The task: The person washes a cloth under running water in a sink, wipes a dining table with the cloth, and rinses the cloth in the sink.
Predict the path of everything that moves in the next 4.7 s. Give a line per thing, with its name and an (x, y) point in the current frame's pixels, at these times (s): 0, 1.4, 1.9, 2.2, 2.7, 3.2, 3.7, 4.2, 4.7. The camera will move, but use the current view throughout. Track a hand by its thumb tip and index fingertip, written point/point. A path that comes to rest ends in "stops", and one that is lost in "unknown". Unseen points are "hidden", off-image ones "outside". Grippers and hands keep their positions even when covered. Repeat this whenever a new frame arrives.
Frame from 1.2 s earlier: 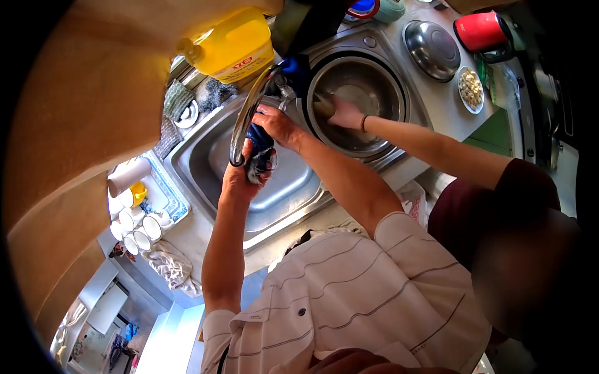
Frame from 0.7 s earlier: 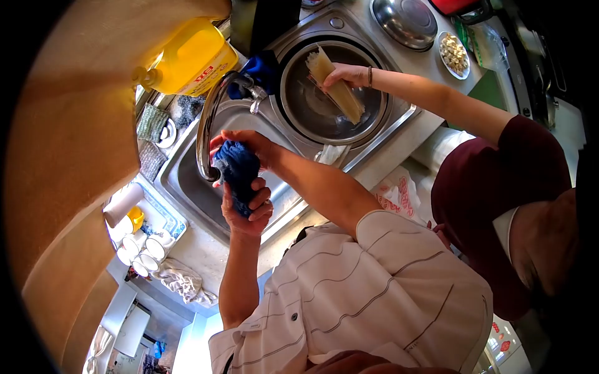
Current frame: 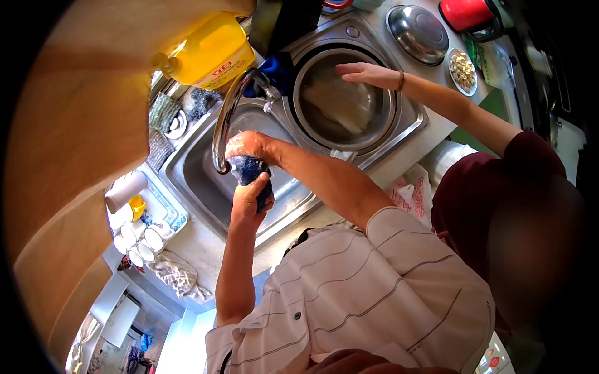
dark blue cloth: (250, 175) (266, 196) (255, 217) (269, 231) (281, 249) (268, 191) (277, 192) (271, 192) (272, 227)
left hand: (264, 174)/(265, 178) (281, 209)/(270, 200) (246, 223)/(265, 224) (255, 243)/(289, 233) (288, 263)/(292, 249) (285, 203)/(277, 200) (287, 206)/(272, 200) (286, 214)/(261, 202) (254, 237)/(268, 229)
right hand: (232, 162)/(229, 163) (251, 123)/(248, 118) (264, 128)/(260, 126) (254, 185)/(238, 190) (254, 221)/(237, 222) (258, 168)/(249, 176) (272, 166)/(270, 164) (260, 170)/(271, 158) (274, 228)/(266, 182)

